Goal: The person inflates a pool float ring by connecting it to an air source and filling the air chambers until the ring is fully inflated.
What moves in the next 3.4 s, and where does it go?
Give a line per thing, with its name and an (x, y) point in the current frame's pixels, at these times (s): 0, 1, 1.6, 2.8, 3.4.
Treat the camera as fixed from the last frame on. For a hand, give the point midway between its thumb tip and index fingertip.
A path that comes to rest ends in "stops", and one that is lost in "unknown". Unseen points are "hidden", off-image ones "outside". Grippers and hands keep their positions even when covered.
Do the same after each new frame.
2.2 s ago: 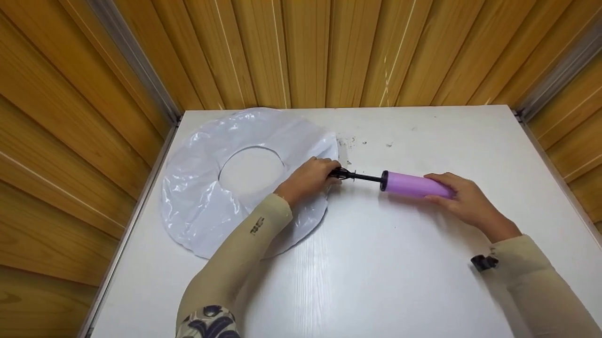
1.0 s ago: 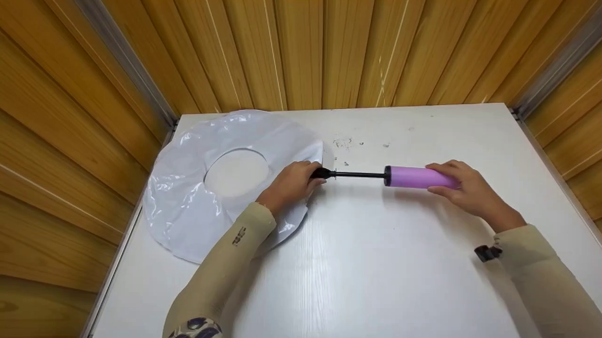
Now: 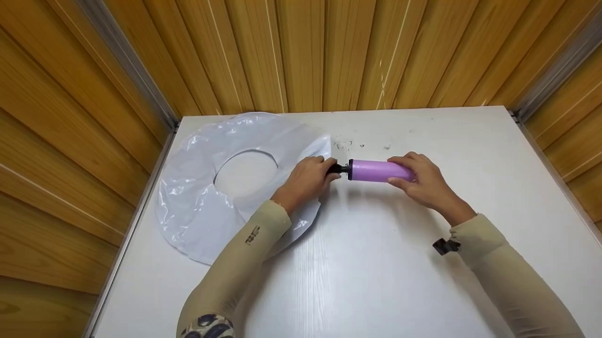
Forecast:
purple hand air pump: (368, 171) (392, 182) (366, 176) (375, 180) (359, 174)
left hand: (344, 173) (332, 182) (337, 178) stops
right hand: (394, 173) (419, 185) (390, 180) (405, 189) (388, 179)

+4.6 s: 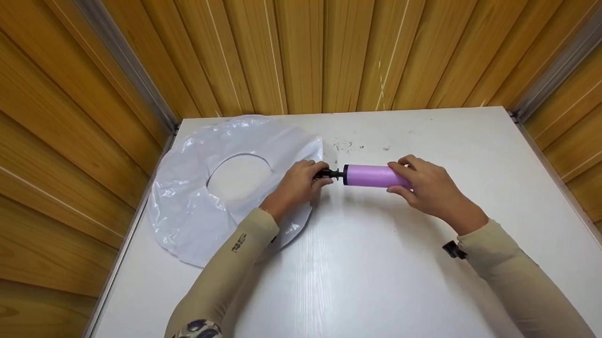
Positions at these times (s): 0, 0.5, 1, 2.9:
purple hand air pump: (363, 176) (376, 178) (379, 179) hidden
right hand: (394, 181) (409, 184) (410, 185) unknown

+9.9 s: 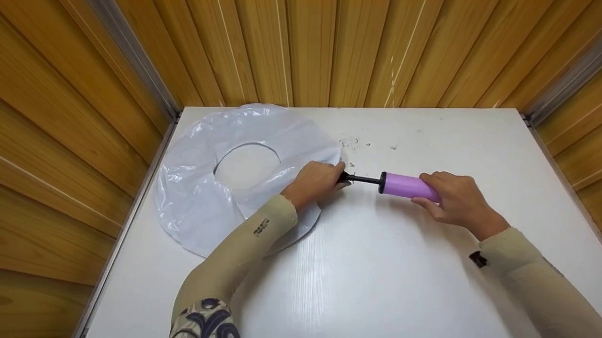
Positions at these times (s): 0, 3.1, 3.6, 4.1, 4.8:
purple hand air pump: (396, 185) (379, 179) (400, 190) (374, 179) (399, 192)
left hand: (347, 180) (340, 168) (340, 182) (339, 180) (330, 182)
right hand: (424, 192) (403, 187) (429, 198) (401, 187) (427, 200)

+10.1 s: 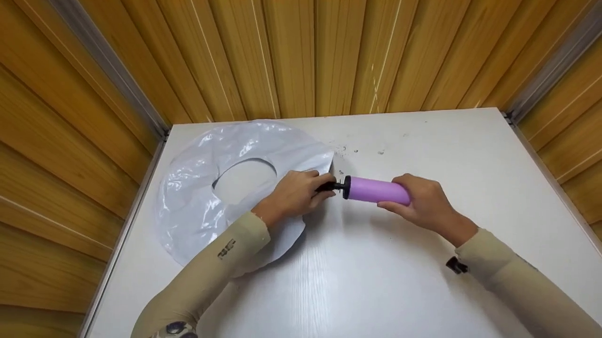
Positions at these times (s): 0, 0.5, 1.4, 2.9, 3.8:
purple hand air pump: (364, 190) (382, 193) (374, 187) (377, 189) (363, 192)
right hand: (396, 198) (417, 202) (404, 195) (414, 201) (394, 200)

